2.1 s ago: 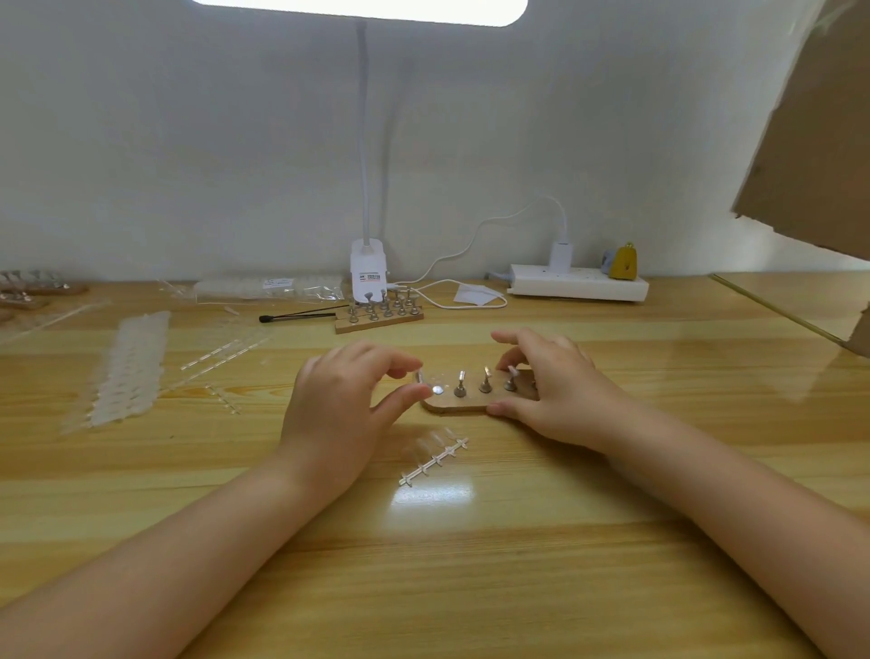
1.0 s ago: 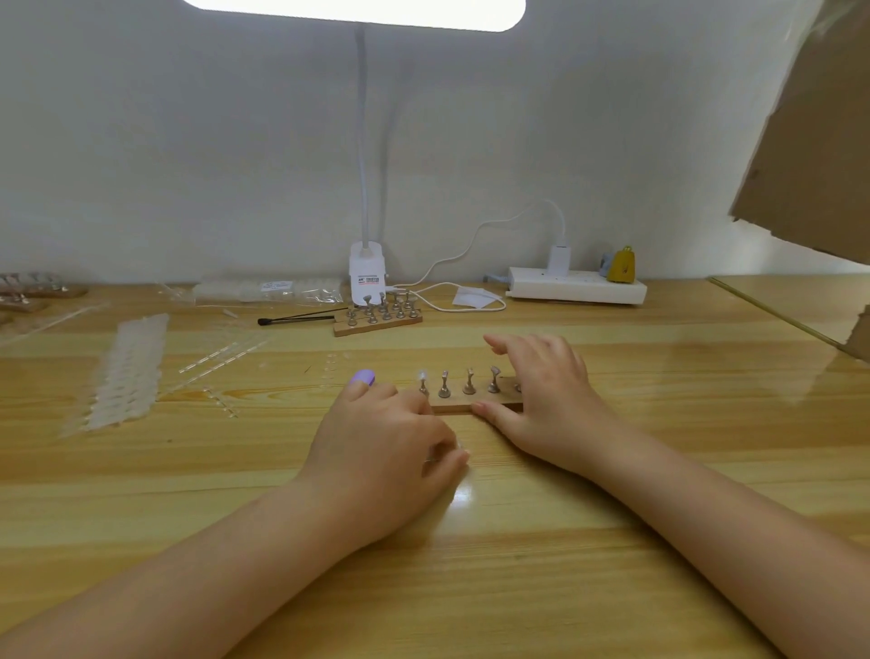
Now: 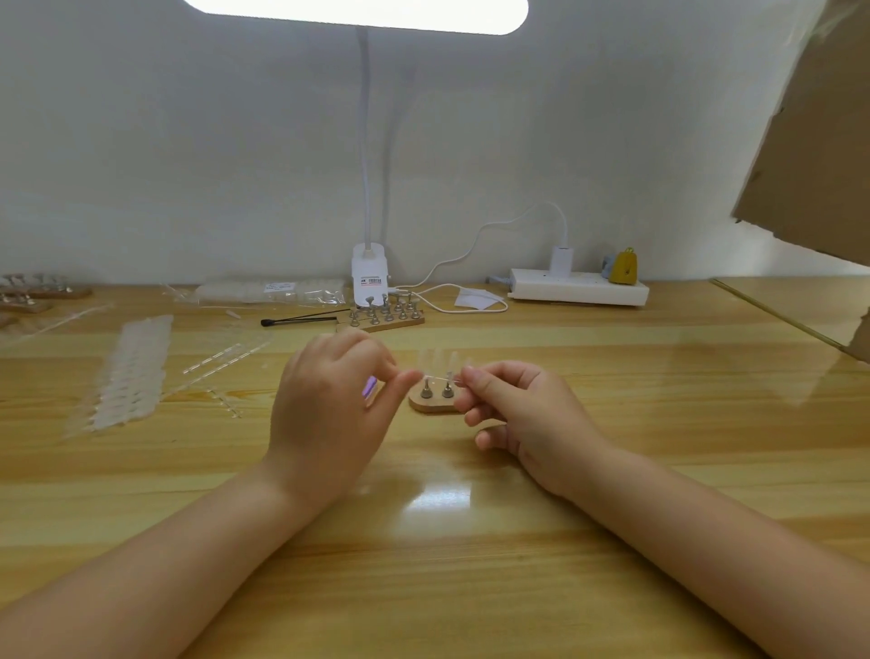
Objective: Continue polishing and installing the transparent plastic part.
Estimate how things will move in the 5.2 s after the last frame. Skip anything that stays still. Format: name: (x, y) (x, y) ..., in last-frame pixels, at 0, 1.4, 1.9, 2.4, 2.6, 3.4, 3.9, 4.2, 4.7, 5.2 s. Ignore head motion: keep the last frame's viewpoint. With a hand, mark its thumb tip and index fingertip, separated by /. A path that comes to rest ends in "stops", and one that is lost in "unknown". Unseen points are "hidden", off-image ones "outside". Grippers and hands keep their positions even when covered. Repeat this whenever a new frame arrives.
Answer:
clear plastic sprue of nail tips: (438, 375) (445, 392) (416, 414) (416, 453) stops
purple and pink nail buffer: (370, 387) hidden hidden hidden hidden (379, 377) (383, 386) (383, 399) (393, 363) (454, 377)
clear plastic nail tip: hidden hidden (408, 373) (428, 395) (434, 392) (455, 373) (455, 375) (454, 375) (453, 376) hidden
left hand: (418, 365)/(384, 386) (437, 400)/(426, 394) (405, 373)/(410, 362) (426, 400)/(445, 361) (438, 399)/(446, 355) (391, 367)/(374, 368) (390, 372)/(372, 352) (404, 389)/(388, 379) (407, 362)/(403, 346) (450, 386)/(460, 359)
right hand: (459, 374)/(452, 387) (454, 378)/(459, 403) (424, 403)/(450, 427) (429, 401)/(429, 400) (438, 395)/(433, 398) (462, 373)/(446, 382) (460, 375)/(447, 386) (457, 377)/(447, 387) (457, 380)/(445, 388) (462, 374)/(464, 381)

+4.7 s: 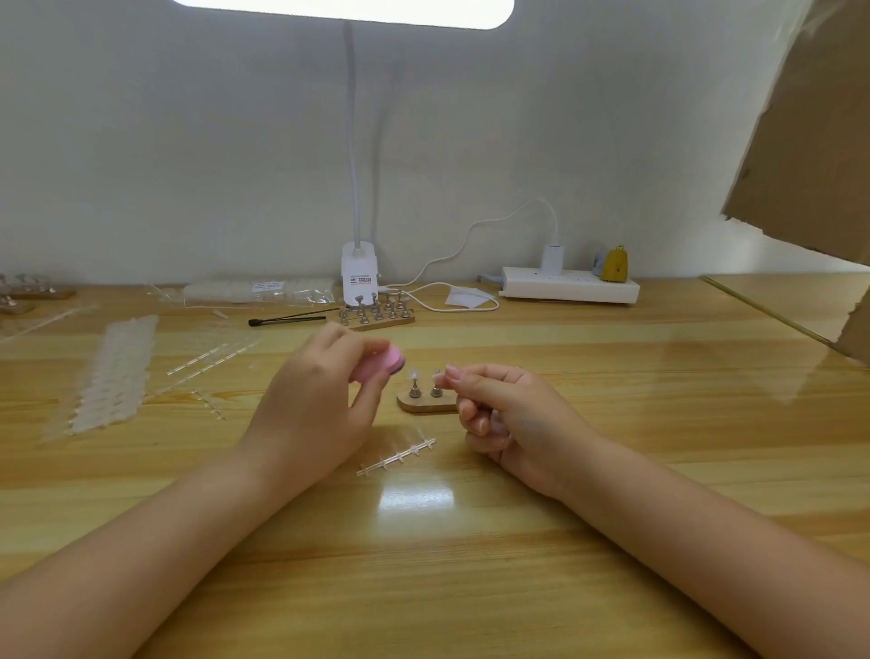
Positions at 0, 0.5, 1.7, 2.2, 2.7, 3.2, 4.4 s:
purple and pink nail buffer: (379, 363) (440, 376) (425, 367) (362, 375) (357, 385) (352, 384) (433, 368)
left hand: (394, 362)/(390, 345) (436, 385)/(446, 358) (416, 375)/(428, 345) (364, 373)/(347, 369) (355, 383)/(351, 368) (370, 373)/(352, 361) (421, 378)/(442, 347)
right hand: (444, 379)/(432, 388) (449, 373)/(451, 380) (451, 372)/(449, 375) (454, 365)/(446, 375) (447, 370)/(447, 384) (445, 374)/(445, 387) (453, 367)/(453, 376)

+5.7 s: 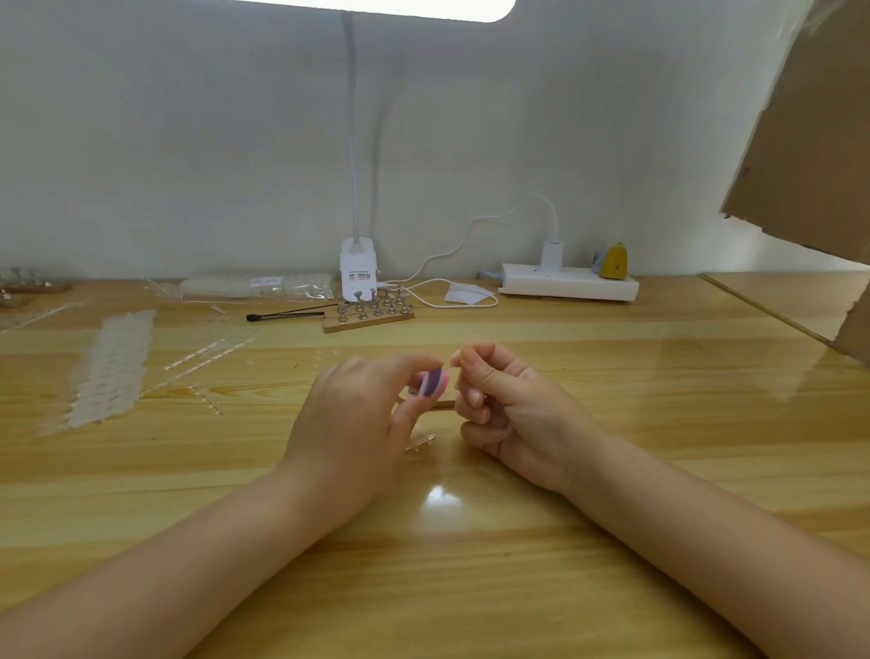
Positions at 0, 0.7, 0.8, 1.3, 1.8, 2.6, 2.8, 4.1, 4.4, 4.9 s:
purple and pink nail buffer: (430, 383) (402, 356) (442, 374) (414, 360) (447, 390) (408, 364) (449, 408) (369, 359) (361, 392) (361, 392)
clear plastic nail tip: (454, 357) (459, 364) (458, 365) (452, 372) (452, 379) (453, 392) (453, 390) (454, 377) (451, 376) (436, 394)
left hand: (434, 389)/(446, 358) (386, 374)/(430, 345) (418, 377)/(466, 362) (399, 380)/(436, 349) (422, 379)/(469, 377) (384, 370)/(438, 357) (420, 397)/(472, 397) (357, 370)/(365, 357) (421, 368)/(412, 329) (453, 406)/(454, 381)
right hand: (460, 357)/(453, 367) (453, 362)/(458, 378) (446, 375)/(441, 380) (452, 371)/(454, 385) (439, 392)/(439, 396) (443, 381)/(452, 406) (436, 387)/(438, 408) (446, 360)/(454, 391) (445, 360)/(453, 395) (432, 382)/(444, 404)

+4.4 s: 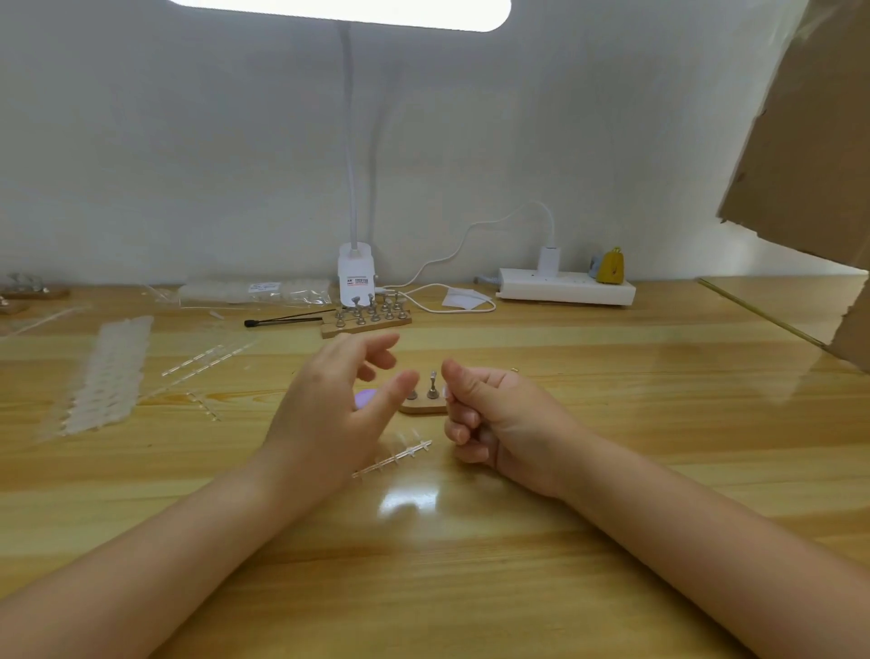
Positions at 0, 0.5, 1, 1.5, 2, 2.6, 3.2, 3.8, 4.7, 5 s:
purple and pink nail buffer: (364, 398) (364, 398) (364, 398) (364, 398) (425, 364) (424, 375) (437, 394) (415, 375) (411, 370) (408, 368)
clear plastic nail tip: (447, 382) (432, 400) (434, 401) (426, 386) (435, 382) hidden hidden (436, 383) (443, 379) (443, 377)
left hand: (417, 374)/(408, 335) (449, 412)/(451, 386) (450, 415)/(442, 404) (403, 379)/(380, 331) (426, 365)/(428, 338) (423, 375)/(432, 344) (425, 386)/(440, 366) (406, 375)/(427, 346) (408, 369)/(415, 344) (406, 371)/(415, 344)
right hand: (441, 365)/(449, 401) (428, 388)/(441, 410) (425, 381)/(421, 408) (424, 399)/(422, 404) (436, 387)/(430, 390) (435, 386)/(433, 392) (428, 391)/(432, 396) (439, 386)/(437, 387) (441, 387)/(439, 395) (445, 385)/(442, 393)

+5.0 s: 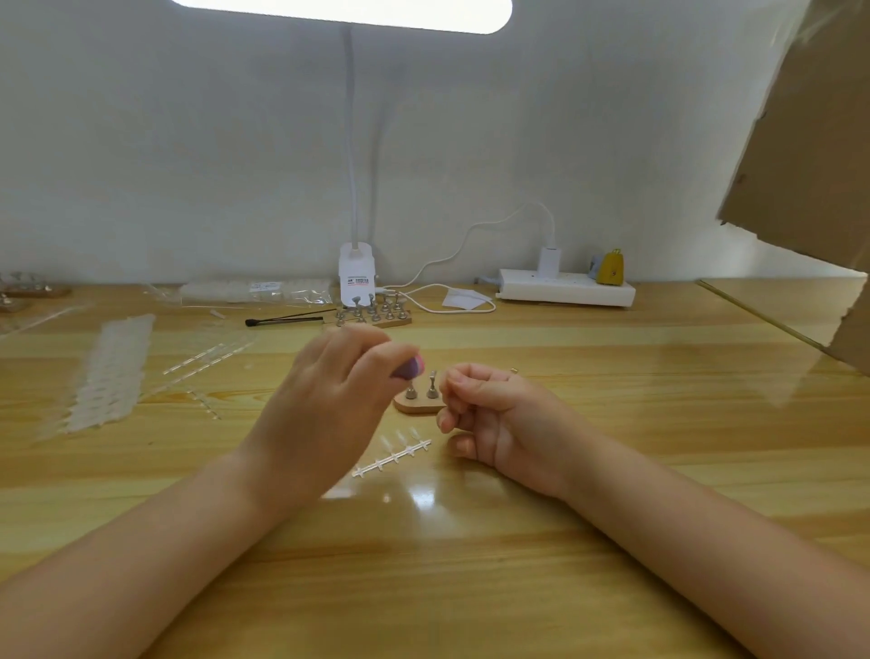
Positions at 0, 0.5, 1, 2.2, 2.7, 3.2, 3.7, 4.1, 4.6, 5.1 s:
purple and pink nail buffer: (408, 367) (446, 395) (427, 368) (366, 403) stops
clear plastic nail tip: (443, 376) hidden hidden (441, 378) (427, 380) stops
left hand: (406, 370)/(415, 344) (432, 393)/(450, 370) (418, 374)/(438, 342) (405, 362)/(399, 345) (428, 388)/(428, 372) (404, 387)/(401, 387) (415, 394)/(407, 387) (428, 389)/(421, 373) (428, 386)/(422, 372) (437, 389)/(431, 362)
right hand: (444, 385)/(442, 392) (434, 390)/(435, 393) (441, 383)/(441, 386) (442, 374)/(435, 394) (440, 364)/(428, 393) (444, 391)/(439, 398) (436, 385)/(437, 391) (438, 389)/(433, 388) stops

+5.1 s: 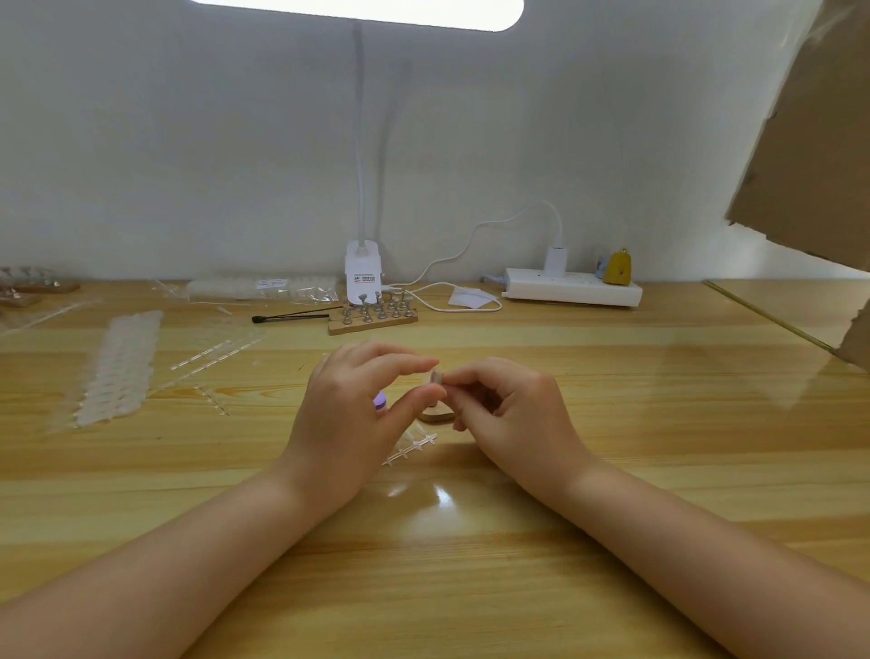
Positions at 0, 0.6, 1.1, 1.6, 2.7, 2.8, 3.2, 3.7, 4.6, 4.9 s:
clear plastic sprue of nail tips: (409, 448) (409, 448) (409, 448) (426, 439) (433, 398) (431, 396) (430, 399) (390, 459) (405, 481) (405, 481)
clear plastic nail tip: hidden hidden hidden hidden hidden hidden (420, 375) (422, 373) (428, 385) (448, 371)
left hand: (445, 387)/(438, 360) (441, 391)/(429, 406) (406, 366)/(423, 367) (431, 405)/(395, 397) (430, 401)/(411, 369) (428, 403)/(408, 389) (424, 375)/(410, 381) (420, 385)/(426, 362) (426, 393)/(436, 364) (420, 379)/(405, 348)
right hand: (442, 389)/(435, 385) (445, 398)/(444, 399) (444, 386)/(444, 395) (462, 397)/(463, 410) (445, 384)/(437, 408) (443, 383)/(438, 408) (443, 384)/(445, 410) (394, 451)/(436, 448) (430, 394)/(427, 402) (443, 379)/(442, 388)

